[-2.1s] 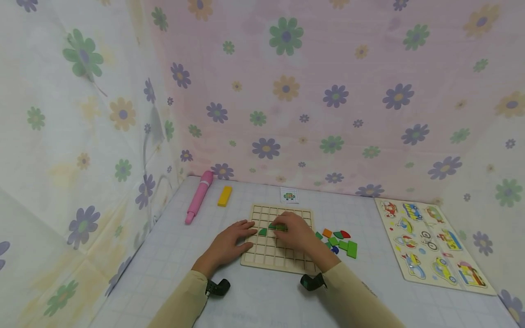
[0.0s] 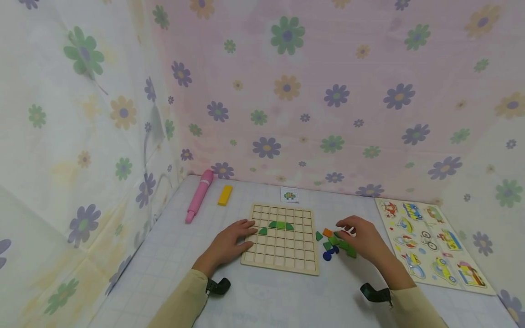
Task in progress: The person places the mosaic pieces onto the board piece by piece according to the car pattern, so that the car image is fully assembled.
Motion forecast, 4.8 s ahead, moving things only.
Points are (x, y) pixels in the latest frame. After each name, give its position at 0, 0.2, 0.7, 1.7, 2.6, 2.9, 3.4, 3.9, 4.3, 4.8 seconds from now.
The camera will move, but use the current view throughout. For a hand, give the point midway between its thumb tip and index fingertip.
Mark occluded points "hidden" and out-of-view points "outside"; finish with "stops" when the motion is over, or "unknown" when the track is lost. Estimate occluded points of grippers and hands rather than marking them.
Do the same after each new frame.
light green square tile: (334, 241) (334, 241) (334, 240) (332, 237) (330, 236) (330, 236) (328, 233) (323, 231) (318, 228) (308, 225)
right hand: (342, 231) (342, 236) (339, 243) (336, 239) (334, 240) (334, 238) (332, 234) (328, 232) (323, 230) (312, 228)

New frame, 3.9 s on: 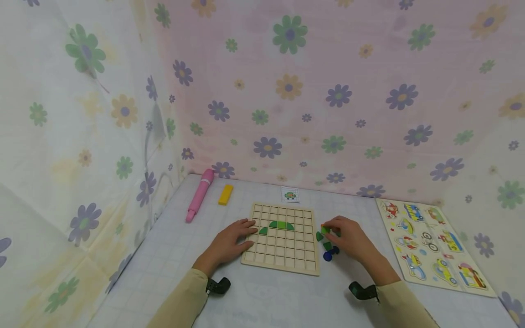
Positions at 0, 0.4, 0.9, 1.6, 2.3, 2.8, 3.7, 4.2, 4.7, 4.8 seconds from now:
light green square tile: (324, 231) (319, 229) (309, 225) (299, 223) (289, 224) (280, 226) (274, 229) stops
right hand: (329, 233) (323, 231) (313, 229) (303, 227) (293, 228) (285, 229) (277, 232) stops

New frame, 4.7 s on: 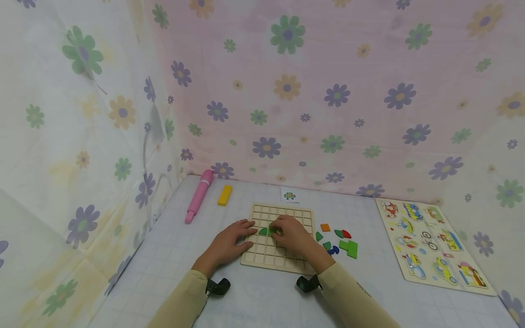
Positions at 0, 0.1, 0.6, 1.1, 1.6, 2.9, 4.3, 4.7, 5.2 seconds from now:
right hand: (275, 233) (275, 233) (277, 232) (292, 229) (305, 226) (328, 226) (328, 228) (328, 225) (324, 223)

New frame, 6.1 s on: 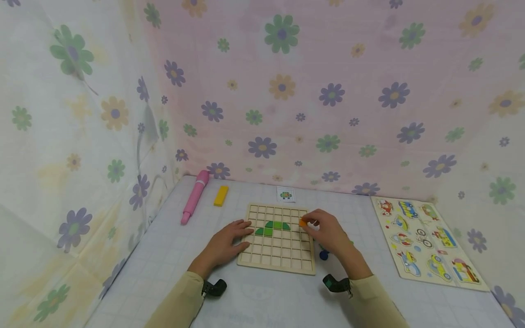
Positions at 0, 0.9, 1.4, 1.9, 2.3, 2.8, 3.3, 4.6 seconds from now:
orange square tile: (303, 223) (287, 227) (281, 230) (278, 232) stops
right hand: (307, 226) (290, 230) (283, 232) (281, 234) (282, 235) (280, 235) (285, 233) (319, 222)

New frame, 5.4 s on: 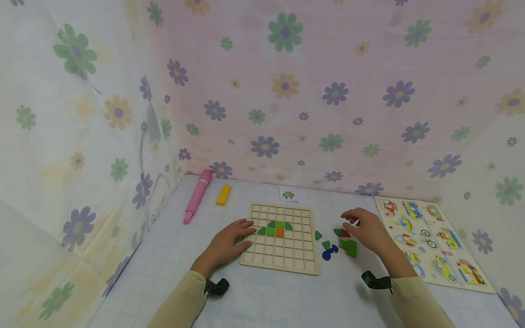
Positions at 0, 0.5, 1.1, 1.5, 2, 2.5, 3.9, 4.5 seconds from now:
red quarter-circle tile: (345, 233) (345, 233) (347, 231) (347, 231) (347, 227) (340, 224) (317, 224) (305, 225)
right hand: (348, 222) (350, 231) (351, 234) (352, 234) (350, 229) (343, 227) (320, 227) (309, 227)

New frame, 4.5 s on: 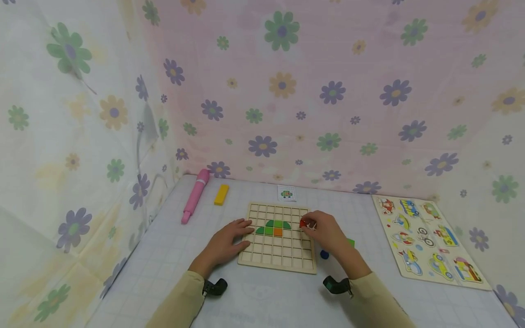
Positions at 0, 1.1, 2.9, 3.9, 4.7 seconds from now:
red quarter-circle tile: (304, 224) (289, 231) stops
right hand: (307, 226) (291, 233) (329, 219) (338, 233) (344, 229)

